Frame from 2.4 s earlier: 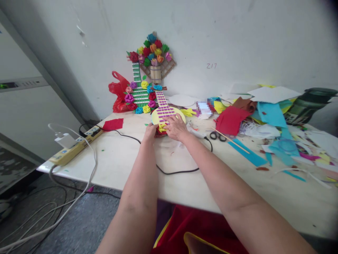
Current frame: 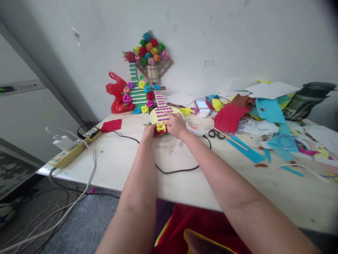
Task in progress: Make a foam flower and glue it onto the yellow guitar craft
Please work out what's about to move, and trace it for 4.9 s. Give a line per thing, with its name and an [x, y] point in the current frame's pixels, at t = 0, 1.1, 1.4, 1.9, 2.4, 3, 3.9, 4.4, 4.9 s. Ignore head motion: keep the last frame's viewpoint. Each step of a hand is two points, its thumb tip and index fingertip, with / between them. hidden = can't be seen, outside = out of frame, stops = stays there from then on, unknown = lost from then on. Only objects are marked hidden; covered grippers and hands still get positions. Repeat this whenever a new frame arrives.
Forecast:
yellow foam guitar craft: [164, 113] [165, 116] [165, 116] [165, 109] [166, 108] [166, 108] [170, 112] [169, 109] [145, 99]
left hand: [158, 125]/[157, 122] [148, 121]/[146, 122] [152, 122]/[152, 122] [153, 120]/[151, 120] [152, 119]/[151, 117] [151, 119]/[151, 118] [159, 122]/[156, 120] [159, 122]/[156, 119] [141, 116]/[136, 114]
right hand: [167, 124]/[163, 125] [179, 118]/[177, 115] [181, 119]/[182, 118] [183, 115]/[184, 112] [185, 108]/[184, 112] [185, 111]/[184, 113] [189, 116]/[185, 111] [188, 112]/[187, 105] [187, 108]/[187, 105]

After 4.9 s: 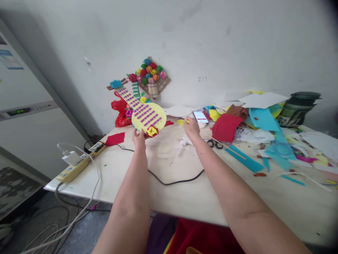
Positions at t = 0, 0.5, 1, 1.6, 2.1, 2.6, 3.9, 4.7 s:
yellow foam guitar craft: [146, 115] [145, 119] [148, 119] [149, 119] [152, 121] stops
left hand: [143, 130]/[138, 127] [141, 131]/[137, 129] [144, 130]/[140, 126] [145, 129]/[141, 126] [140, 130]/[141, 131] [135, 125]/[133, 124] [162, 122]/[163, 118] [165, 128]/[169, 124]
right hand: [185, 121]/[185, 118] [165, 135]/[165, 136] [161, 144]/[162, 145] [156, 150]/[156, 150] [156, 151]/[157, 151] [156, 149]/[157, 149] [168, 140]/[163, 139] [174, 128]/[173, 129]

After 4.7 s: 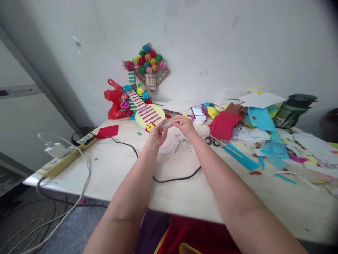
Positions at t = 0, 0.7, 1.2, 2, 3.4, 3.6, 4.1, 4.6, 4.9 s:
white hot glue gun: [182, 137] [182, 137] [182, 137] [182, 137] [182, 137] [182, 137] [182, 137] [186, 134] [183, 124]
left hand: [163, 123]/[166, 118] [165, 121]/[168, 118] [148, 121]/[146, 121] [164, 121]/[166, 133] [163, 123]/[160, 129] [166, 126]/[164, 129] [169, 129]/[166, 134] [165, 130]/[163, 137] [164, 132]/[162, 134]
right hand: [172, 122]/[171, 124] [177, 120]/[175, 122] [173, 119]/[174, 126] [166, 123]/[168, 127] [172, 120]/[172, 122] [174, 119]/[173, 118] [189, 132]/[191, 130] [192, 141]/[191, 137] [185, 132]/[187, 132]

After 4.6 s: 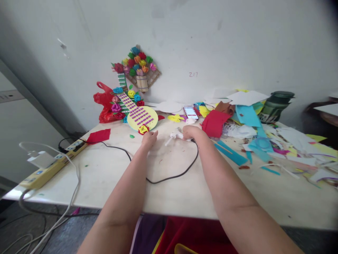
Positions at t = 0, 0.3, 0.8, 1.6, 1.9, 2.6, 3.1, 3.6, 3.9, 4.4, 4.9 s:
white hot glue gun: [178, 135] [175, 125] [160, 123] [121, 135] [120, 137] [118, 139] stops
large red foam sheet: [214, 123] [214, 123] [214, 123] [214, 123] [214, 123] [214, 123] [214, 123] [213, 123] [210, 124] [210, 112] [205, 112]
left hand: [158, 132]/[156, 139] [157, 133]/[155, 136] [140, 136]/[140, 139] [78, 128]/[85, 131] [106, 120]/[109, 126] [148, 116]/[151, 118] [181, 122]/[181, 126] [192, 123]/[192, 127] [194, 124]/[193, 128] [192, 122]/[191, 127] [191, 121]/[188, 126]
right hand: [184, 141]/[184, 137] [177, 132]/[179, 132] [161, 129]/[162, 131] [128, 141]/[129, 137] [121, 140]/[121, 141] [156, 132]/[156, 132] [185, 124]/[183, 123] [217, 119]/[229, 117] [217, 123]/[218, 121] [216, 110]/[216, 110] [211, 111]/[214, 105]

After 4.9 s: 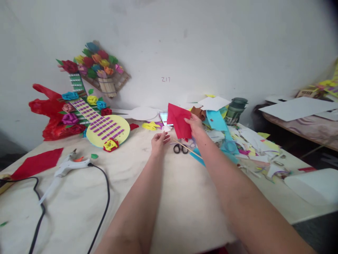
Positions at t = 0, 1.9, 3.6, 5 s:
large red foam sheet: [180, 121] hidden [142, 120] [142, 120]
yellow foam cutout: [151, 126] [151, 126] [153, 126] [143, 133]
left hand: [165, 131]/[164, 136] [148, 135]/[149, 137] [148, 134]/[150, 137] [178, 142]/[177, 143]

